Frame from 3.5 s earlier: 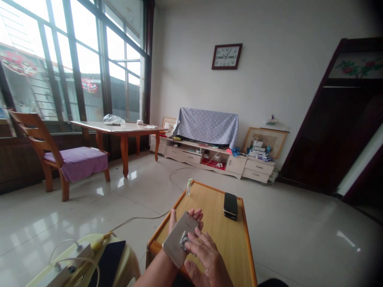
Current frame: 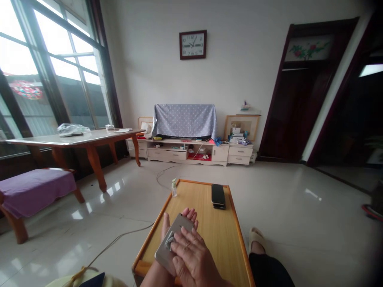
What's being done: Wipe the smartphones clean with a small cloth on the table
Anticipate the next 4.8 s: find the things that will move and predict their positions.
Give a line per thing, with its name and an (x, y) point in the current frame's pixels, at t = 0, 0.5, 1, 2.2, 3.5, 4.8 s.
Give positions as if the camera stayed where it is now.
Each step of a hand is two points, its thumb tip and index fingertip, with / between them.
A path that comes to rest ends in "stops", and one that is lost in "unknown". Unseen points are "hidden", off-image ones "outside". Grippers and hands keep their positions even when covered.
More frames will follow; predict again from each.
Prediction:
white smartphone with gold back: hidden (181, 222) (194, 207) (188, 207) (189, 211) hidden
small white cloth: (171, 239) (184, 224) hidden (203, 203) (195, 206) (191, 203)
right hand: (178, 259)/(172, 242) (187, 243)/(184, 226) (206, 209)/(204, 211) (205, 199)/(204, 203) (199, 206)/(197, 204) (186, 211)/(187, 204)

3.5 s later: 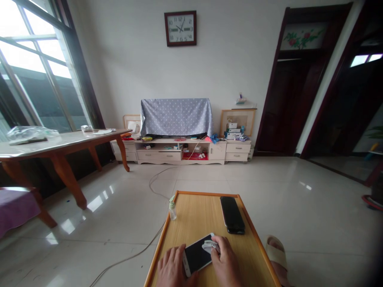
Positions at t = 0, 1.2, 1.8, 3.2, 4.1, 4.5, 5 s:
white smartphone with gold back: (199, 254) hidden (201, 256) (206, 252) (207, 245) stops
small white cloth: (209, 246) (201, 240) (204, 242) (197, 262) (192, 253) (205, 242) (200, 259)
right hand: (215, 247)/(211, 241) (196, 257)/(195, 241) (201, 255)/(199, 242) (200, 274)/(197, 255) (195, 256)/(193, 242) (202, 255)/(201, 240) (205, 268)/(199, 252)

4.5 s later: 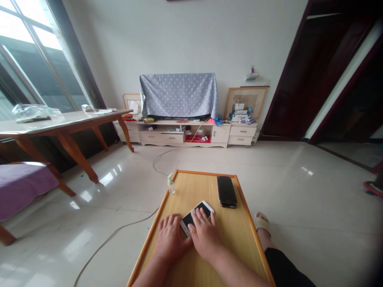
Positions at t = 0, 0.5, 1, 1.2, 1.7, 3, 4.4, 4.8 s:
small white cloth: (197, 212) (191, 224) (195, 221) (208, 209) (203, 213) (186, 213) (184, 227) (183, 224)
right hand: (193, 221)/(193, 210) (194, 231)/(191, 219) (198, 231)/(195, 218) (205, 222)/(204, 210) (202, 225)/(201, 214) (187, 218)/(185, 210) (183, 235)/(177, 228) (183, 233)/(178, 224)

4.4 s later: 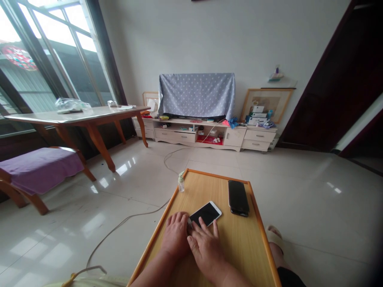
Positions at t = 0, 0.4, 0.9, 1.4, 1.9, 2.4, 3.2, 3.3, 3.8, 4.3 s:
small white cloth: (192, 226) (192, 222) (198, 223) (209, 213) (217, 208) (210, 212) (200, 212) (192, 219) (196, 210) (203, 214)
left hand: (190, 231)/(192, 220) (191, 232)/(192, 220) (196, 234)/(192, 219) (197, 234)/(192, 219) (197, 234)/(192, 218) (196, 233)/(192, 219) (195, 230)/(192, 219) (193, 230)/(192, 219) (197, 232)/(192, 219) (195, 233)/(192, 219)
right hand: (191, 234)/(185, 226) (191, 231)/(186, 222) (200, 233)/(197, 221) (204, 226)/(205, 215) (209, 222)/(214, 210) (204, 225)/(207, 214) (196, 222)/(194, 215) (193, 226)/(188, 217) (198, 218)/(194, 211) (200, 227)/(202, 215)

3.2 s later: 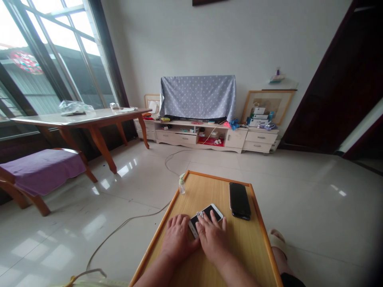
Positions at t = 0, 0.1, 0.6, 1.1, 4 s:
small white cloth: (201, 215) (193, 222) (197, 213) (204, 217) (222, 217)
left hand: (197, 233)/(193, 222) (194, 234)/(193, 222) (198, 236)/(193, 222) (197, 236)/(193, 222) (206, 239)/(201, 221)
right hand: (197, 225)/(195, 218) (194, 229)/(189, 220) (199, 221)/(195, 214) (201, 231)/(203, 218) (215, 238)/(216, 220)

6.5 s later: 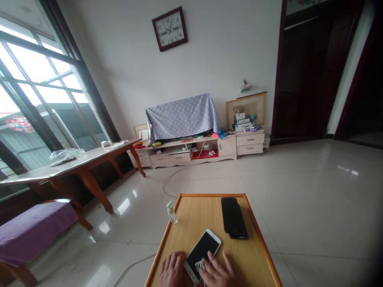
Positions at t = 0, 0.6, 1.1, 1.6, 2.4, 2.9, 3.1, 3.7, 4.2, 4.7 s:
white smartphone with gold back: (202, 254) (199, 256) (194, 259) (190, 263) (191, 261) (191, 261) (191, 262) (193, 257) (193, 253) (187, 254)
small white cloth: (200, 265) (192, 262) (191, 254) (192, 247) (187, 251) (189, 245) (187, 250) (180, 270) (186, 262) (181, 270)
left hand: (195, 281)/(187, 260) (189, 284)/(184, 266) outside/(181, 271) outside/(180, 273) outside/(180, 273) outside/(179, 274) outside/(180, 273) outside/(180, 274) outside/(180, 267) (183, 286)/(181, 259)
right hand: (202, 284)/(197, 270) (191, 279)/(190, 262) (186, 277)/(186, 263) (186, 267)/(188, 252) (184, 265)/(187, 250) (187, 263)/(188, 249) (184, 266)/(186, 253) outside/(175, 273) (182, 282)/(185, 262) outside/(179, 269)

